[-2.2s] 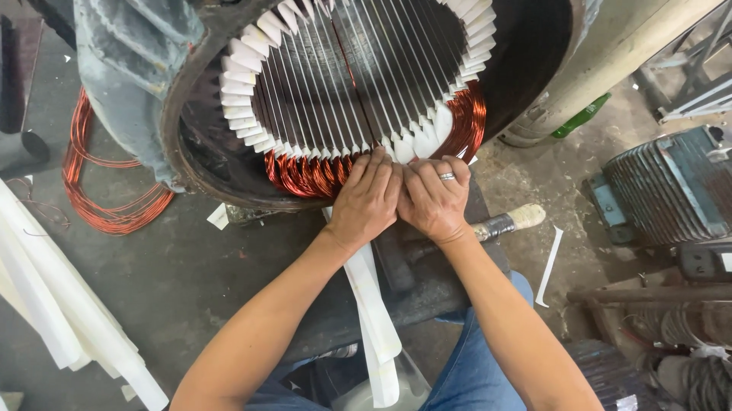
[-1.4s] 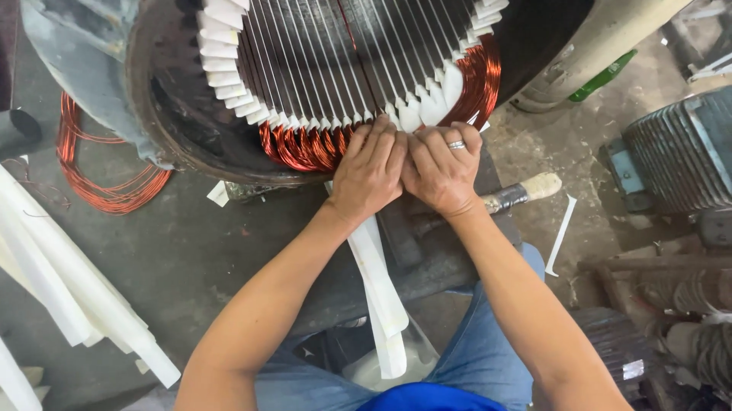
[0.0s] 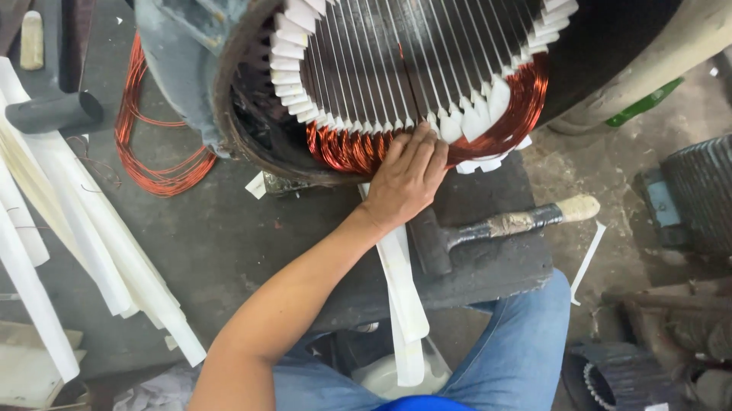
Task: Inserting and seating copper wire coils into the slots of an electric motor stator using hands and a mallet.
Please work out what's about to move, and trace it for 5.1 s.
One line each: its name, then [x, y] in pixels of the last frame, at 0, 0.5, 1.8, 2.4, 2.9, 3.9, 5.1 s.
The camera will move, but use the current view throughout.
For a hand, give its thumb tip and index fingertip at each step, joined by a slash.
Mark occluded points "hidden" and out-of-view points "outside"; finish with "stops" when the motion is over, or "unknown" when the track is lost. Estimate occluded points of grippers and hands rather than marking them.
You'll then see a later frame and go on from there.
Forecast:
left hand: [449, 159]/[445, 144] [450, 161]/[442, 140] [446, 160]/[443, 146] [444, 161]/[443, 147] [445, 163]/[444, 149] [492, 158]/[462, 145] [502, 154]/[458, 136]

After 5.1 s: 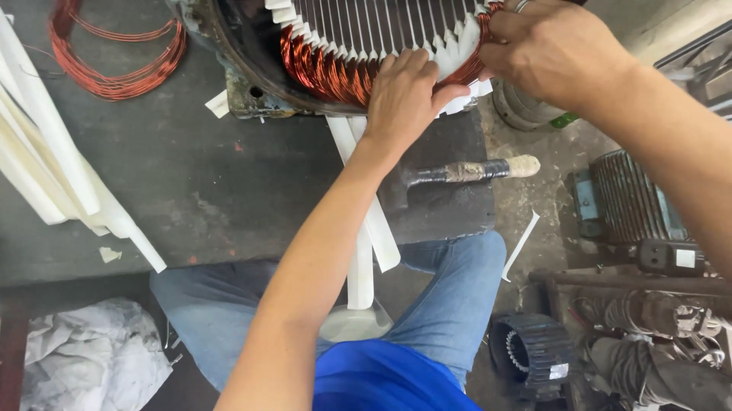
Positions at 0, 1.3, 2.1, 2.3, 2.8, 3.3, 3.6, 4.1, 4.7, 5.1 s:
black rubber mallet with taped handle: [451, 172] [451, 172] [537, 158] [471, 157] [505, 130] [525, 112] [558, 93] [475, 94] [444, 140] [460, 120]
left hand: [469, 92]/[431, 75] [454, 90]/[436, 82] [449, 80]/[452, 81] [456, 89]/[460, 81] [440, 85]/[451, 90] [437, 79]/[454, 77] [494, 118]/[477, 63] [481, 124]/[474, 80] [462, 115]/[476, 80] [457, 125]/[469, 85]
right hand: [487, 69]/[503, 64] [492, 63]/[490, 57] [537, 196]/[533, 144] [512, 169]/[459, 155] [514, 127]/[477, 103] [509, 112]/[504, 72] [551, 114]/[573, 44] [481, 112]/[482, 57] [450, 122]/[442, 94] [481, 92]/[481, 52]

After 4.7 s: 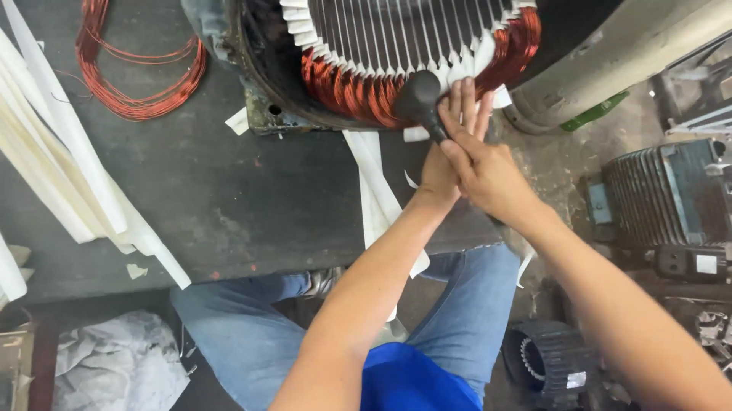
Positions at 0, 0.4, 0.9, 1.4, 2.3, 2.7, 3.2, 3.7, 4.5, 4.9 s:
black rubber mallet with taped handle: [460, 154] [476, 135] [454, 151] [502, 145] [500, 166] [502, 150] [548, 112] [564, 197] [515, 212] [503, 205]
left hand: [475, 125]/[489, 90] [470, 135]/[482, 95] [452, 114]/[467, 84] [474, 138]/[482, 93] [431, 137]/[426, 91] [459, 144]/[473, 88] [447, 139]/[472, 92] [459, 135]/[473, 86] [478, 98]/[488, 65] [498, 94]/[467, 72]
right hand: [467, 137]/[458, 109] [499, 108]/[497, 68] [451, 137]/[441, 95] [498, 132]/[496, 76] [485, 165]/[484, 124] [511, 157]/[494, 128] [531, 134]/[525, 93] [552, 182]/[561, 144] [482, 192]/[487, 180] [540, 73]/[521, 60]

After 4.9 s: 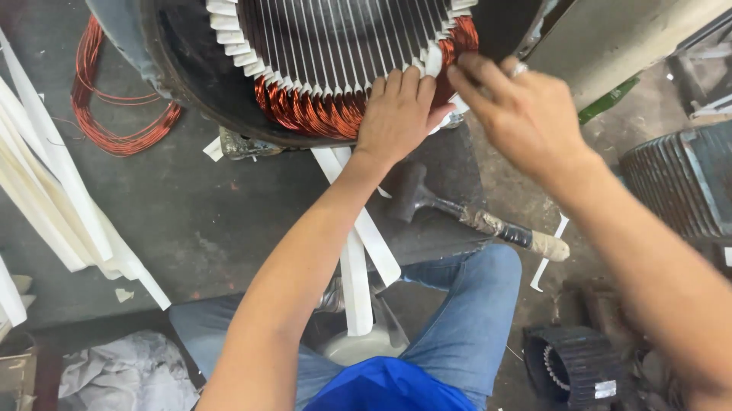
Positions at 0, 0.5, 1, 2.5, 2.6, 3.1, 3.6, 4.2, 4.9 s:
white insulation paper strip: [363, 219] [363, 219] [363, 219] [570, 186] [588, 166] [544, 218] [504, 221] [492, 216] [491, 223]
white insulation paper strip: [353, 257] [353, 257] [353, 257] [367, 157] [352, 117] [452, 176] [388, 195] [405, 193] [427, 200]
left hand: [456, 105]/[423, 87] [435, 127]/[417, 102] [331, 288]/[331, 277] [335, 278]/[332, 256] [363, 239]/[355, 225] [445, 254]/[439, 236] [394, 263]/[388, 245] [394, 259]/[396, 243] [396, 268]/[403, 249]
right hand: [483, 84]/[462, 73] [449, 126]/[443, 118] [352, 303]/[355, 266] [575, 286]/[571, 291] [578, 281]/[573, 284] [546, 303]/[539, 306] [523, 297]/[518, 298] [509, 294]/[503, 296] [514, 300]/[513, 295]

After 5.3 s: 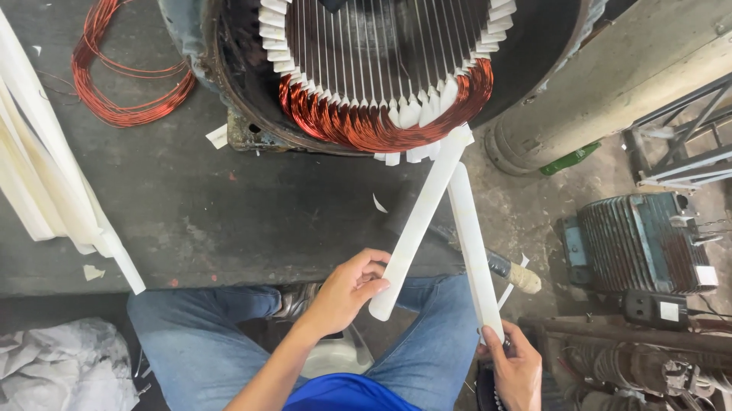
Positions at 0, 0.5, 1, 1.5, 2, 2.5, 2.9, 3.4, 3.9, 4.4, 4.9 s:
white insulation paper strip: [475, 251] [473, 252] [473, 252] [473, 252] [470, 254] [470, 254] [468, 251] [515, 247] [636, 185] [579, 160] [580, 149]
white insulation paper strip: [421, 223] [427, 224] [429, 225] [429, 225] [429, 225] [430, 226] [431, 226] [404, 177] [481, 102] [478, 71] [481, 69]
left hand: [384, 282]/[393, 264] [384, 283]/[394, 266] [384, 284]/[395, 266] [384, 284]/[395, 267] [384, 284]/[395, 266] [385, 284]/[395, 266] [385, 284]/[395, 267] [393, 257]/[392, 235] [480, 153]/[475, 133] [472, 90]/[464, 45] [472, 64]/[472, 38]
right hand: [486, 329]/[483, 328] [483, 328]/[480, 327] [480, 327]/[478, 326] [480, 328]/[478, 327] [481, 330]/[477, 330] [476, 328]/[473, 330] [472, 327]/[469, 329] [508, 331]/[505, 325] [603, 307]/[607, 304] [628, 261]/[637, 262] [649, 233]/[653, 229]

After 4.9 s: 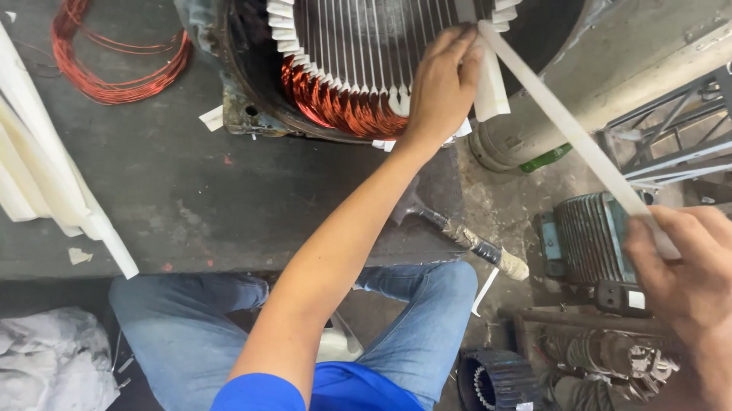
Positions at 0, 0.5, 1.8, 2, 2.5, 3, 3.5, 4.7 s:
white insulation paper strip: [575, 137] [509, 85] [484, 7] stops
white insulation paper strip: [484, 57] [485, 60] [496, 46] [485, 29] [469, 6] [471, 4] [476, 12] [468, 10]
left hand: [475, 51]/[475, 26] [479, 34]/[478, 26] [529, 126]/[487, 16] [517, 83]/outside [499, 43]/[475, 1] [478, 53]/[473, 7] [497, 67]/[476, 6] [483, 63]/[462, 12]
right hand: [637, 216]/[641, 212] [522, 131]/[528, 130] [428, 180]/[429, 169] [427, 182]/[427, 171] stops

